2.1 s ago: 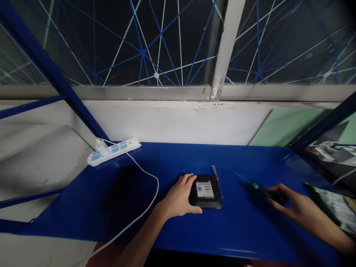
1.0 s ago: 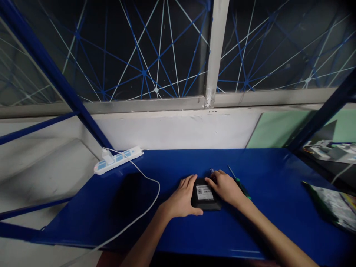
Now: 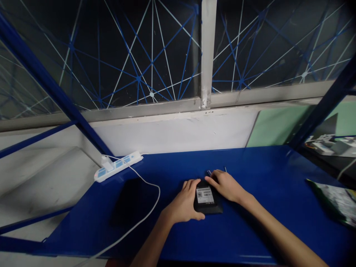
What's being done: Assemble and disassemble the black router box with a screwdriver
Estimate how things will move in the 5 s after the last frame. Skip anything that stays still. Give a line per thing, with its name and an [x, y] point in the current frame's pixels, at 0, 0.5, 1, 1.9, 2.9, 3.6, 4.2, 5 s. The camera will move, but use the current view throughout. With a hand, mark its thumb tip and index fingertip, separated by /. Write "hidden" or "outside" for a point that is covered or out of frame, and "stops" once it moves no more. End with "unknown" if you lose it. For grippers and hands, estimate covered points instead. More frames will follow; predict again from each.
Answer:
black router cover with label and metal plate: [207, 197] [207, 197] [189, 197] [188, 200] [203, 198] [209, 182] [206, 187] [211, 189]
router shell with green circuit board: hidden hidden hidden hidden hidden [182, 199] [168, 188] [168, 188]
left hand: [203, 221]/[202, 181] [202, 222]/[202, 186] [185, 220]/[188, 186] [182, 225]/[183, 192] [195, 223]/[196, 190] [182, 222]/[183, 183] [197, 209]/[196, 178] [209, 211]/[215, 174]
right hand: [206, 177]/[211, 182] [210, 190]/[209, 182] [206, 204]/[205, 187] [206, 203]/[205, 188] [212, 222]/[202, 178] [216, 198]/[214, 164] [214, 206]/[209, 168] [213, 210]/[211, 167]

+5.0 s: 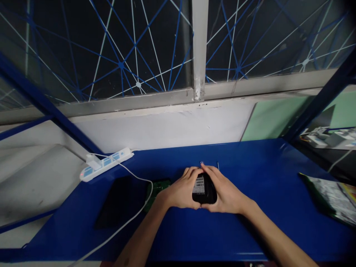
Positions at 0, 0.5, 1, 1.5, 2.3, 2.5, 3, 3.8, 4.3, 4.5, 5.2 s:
black router cover with label and metal plate: [202, 188] [196, 184] [197, 181] [196, 178] [197, 184] [197, 186] [184, 182] [195, 206] [192, 187] [192, 188] [200, 200]
small red and clear screwdriver: [202, 164] [202, 164] [202, 164] [202, 164] [202, 164] [202, 164] [202, 164] [202, 164] [197, 174] [199, 170] [206, 177]
left hand: [199, 210]/[207, 171] [201, 206]/[192, 168] [197, 202]/[187, 166] [193, 194]/[188, 164] [194, 203]/[189, 165] [193, 206]/[188, 167] [184, 203]/[177, 167] [197, 234]/[189, 190] [195, 206]/[188, 175] [194, 208]/[188, 176] [202, 225]/[196, 185]
right hand: [203, 209]/[202, 164] [203, 211]/[202, 164] [201, 203]/[203, 163] [201, 195]/[203, 162] [204, 201]/[201, 165] [203, 202]/[201, 165] [208, 176]/[209, 172] [212, 172]/[212, 172] [204, 173]/[200, 170] [205, 171]/[201, 165] [208, 176]/[208, 162]

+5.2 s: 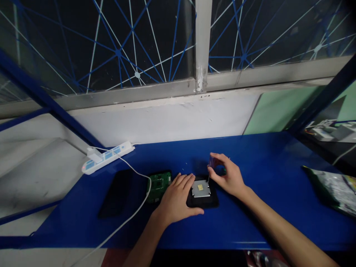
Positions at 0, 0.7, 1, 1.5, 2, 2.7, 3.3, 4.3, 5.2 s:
small red and clear screwdriver: [211, 166] [207, 165] [205, 165] [203, 164] [198, 166] [201, 168] [200, 169] [202, 170] [199, 172]
right hand: [210, 168]/[210, 155] [209, 169]/[208, 156] [209, 170]/[209, 159] [210, 166]/[210, 158] [209, 168]/[205, 163] [207, 170]/[209, 168] [209, 171]/[203, 163] [209, 166]/[209, 158] [209, 170]/[207, 164]

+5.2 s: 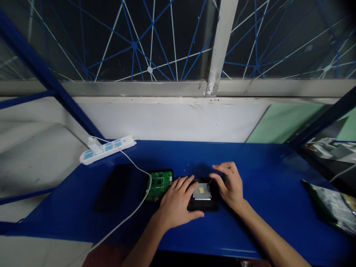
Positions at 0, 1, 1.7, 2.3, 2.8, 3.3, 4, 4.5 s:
right hand: [213, 174]/[212, 167] [216, 175]/[215, 165] [215, 177]/[215, 168] [214, 175]/[214, 167] [217, 175]/[214, 165] [220, 174]/[216, 164] [216, 173]/[215, 163] [218, 169]/[221, 164]

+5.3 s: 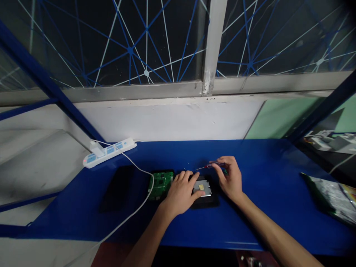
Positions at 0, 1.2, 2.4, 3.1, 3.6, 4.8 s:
small red and clear screwdriver: [210, 165] [214, 175] [213, 176] [212, 177] [211, 181] [211, 180]
left hand: [205, 192]/[200, 174] [208, 216]/[199, 177] stops
right hand: [215, 166]/[217, 163] [215, 169]/[214, 162] [214, 172]/[214, 165] [217, 175]/[212, 168] [213, 178]/[211, 172] [215, 179]/[211, 174]

